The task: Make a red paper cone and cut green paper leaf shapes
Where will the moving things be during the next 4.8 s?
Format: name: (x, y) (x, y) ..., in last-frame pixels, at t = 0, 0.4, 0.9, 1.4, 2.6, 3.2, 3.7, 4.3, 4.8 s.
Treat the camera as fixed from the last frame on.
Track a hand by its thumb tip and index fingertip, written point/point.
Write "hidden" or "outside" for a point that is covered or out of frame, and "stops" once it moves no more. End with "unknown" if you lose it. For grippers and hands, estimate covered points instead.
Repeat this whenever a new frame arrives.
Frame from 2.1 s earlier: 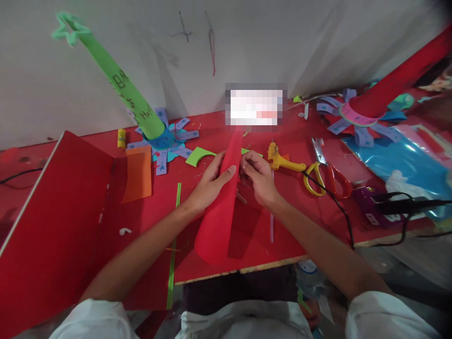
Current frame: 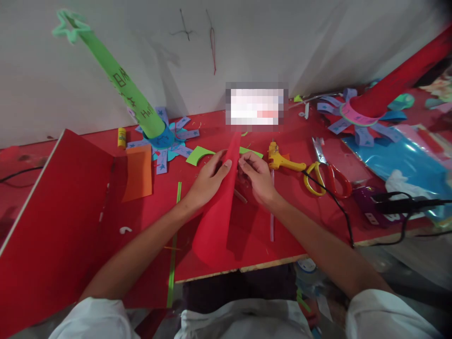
red paper cone: (218, 202) (220, 202) (221, 194) (220, 186) (233, 196) (234, 197) (235, 199) (234, 196) (233, 195)
left hand: (233, 159)/(235, 152) (240, 171)/(237, 150) (239, 164)/(231, 145) (227, 156)/(225, 143) (224, 150)/(223, 149) (210, 140)/(208, 153) (211, 143)/(212, 145) (219, 151)/(220, 144) (224, 154)/(222, 144)
right hand: (238, 158)/(242, 167) (237, 160)/(242, 168) (240, 158)/(242, 171) (225, 179)/(215, 167) (229, 181)/(223, 162) (232, 181)/(222, 163) (234, 182)/(220, 167) (231, 180)/(222, 171) (227, 179)/(221, 167)

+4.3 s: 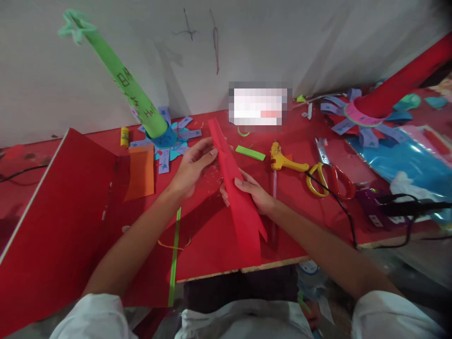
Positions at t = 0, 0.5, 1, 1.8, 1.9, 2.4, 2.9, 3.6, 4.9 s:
left hand: (222, 151)/(222, 144) (227, 154)/(225, 144) (225, 155)/(225, 141) (200, 133)/(196, 152) (202, 134)/(195, 157) (211, 151)/(207, 130) (210, 154)/(209, 134) (210, 154)/(208, 135) (213, 150)/(212, 151)
right hand: (233, 180)/(224, 171) (229, 180)/(223, 167) (238, 179)/(221, 171) (238, 175)/(227, 167) (236, 177)/(227, 168) (232, 182)/(223, 167) (230, 184)/(221, 168) (230, 184)/(220, 168) (229, 183)/(227, 152)

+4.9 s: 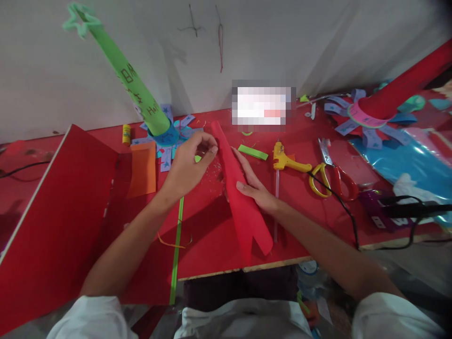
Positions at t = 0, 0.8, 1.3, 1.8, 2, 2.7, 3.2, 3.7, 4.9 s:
red paper cone: (240, 196) (240, 194) (241, 194) (246, 199) (249, 202) (251, 214) stops
left hand: (217, 148)/(216, 150) (209, 149)/(212, 152) (206, 150)/(209, 152) (219, 146)/(216, 121) (220, 149)/(217, 127) (225, 159)/(228, 135) (227, 160)/(225, 129) (217, 154)/(222, 132) (216, 160)/(220, 165)

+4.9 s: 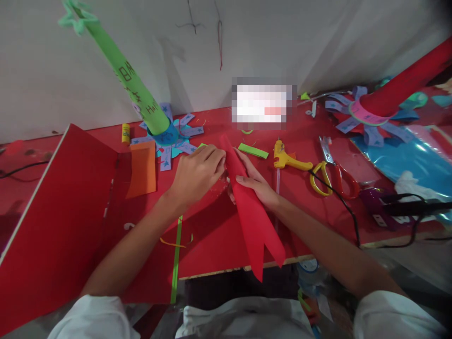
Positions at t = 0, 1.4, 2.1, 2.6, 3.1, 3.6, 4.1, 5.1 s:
red paper cone: (249, 212) (254, 211) (241, 193) (242, 188) (228, 176) (221, 165) (216, 167) (218, 180)
yellow hot glue gun: (283, 157) (283, 157) (283, 157) (283, 157) (283, 157) (283, 157) (283, 157) (277, 149)
left hand: (216, 159)/(220, 164) (235, 158)/(240, 159) (223, 149)/(222, 143) (225, 153)/(231, 146) (235, 159)/(230, 150) (226, 155)/(224, 151) (223, 160)/(213, 145) (221, 168)/(223, 165)
right hand: (234, 177)/(232, 148) (244, 166)/(230, 162) (241, 173)/(224, 164) (240, 165)/(223, 175) (227, 176)/(224, 160) (229, 175)/(227, 172) (273, 148)/(265, 150) (280, 160)/(277, 150)

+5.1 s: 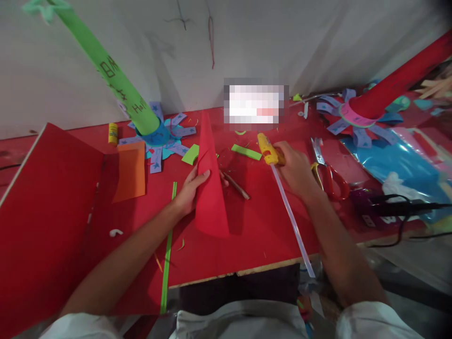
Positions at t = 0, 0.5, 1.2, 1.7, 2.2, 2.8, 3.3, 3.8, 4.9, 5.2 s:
yellow hot glue gun: (269, 152) (234, 158) (234, 170) (235, 168) (233, 169) (235, 168) (233, 169) stops
right hand: (273, 162)/(270, 152) (233, 165)/(233, 156) (231, 176)/(231, 171) (234, 173)/(233, 166) (239, 170)/(234, 164) (235, 173)/(239, 171) (233, 175)/(242, 177) (232, 177)/(243, 179) (231, 176)/(237, 173) (231, 177)/(232, 167)

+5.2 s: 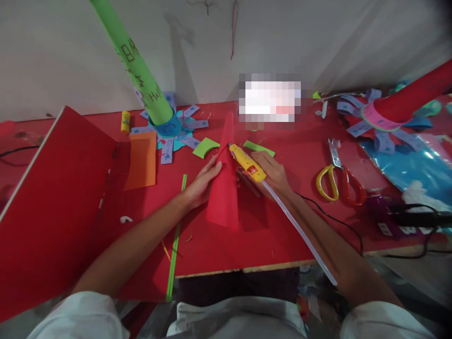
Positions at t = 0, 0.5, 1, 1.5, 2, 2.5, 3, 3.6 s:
right hand: (244, 173)/(245, 163) (241, 175)/(243, 165) (242, 173)/(249, 172) (242, 173)/(253, 176) (241, 174)/(255, 178) (240, 177)/(253, 180) (239, 177)/(254, 182) (242, 173)/(254, 178)

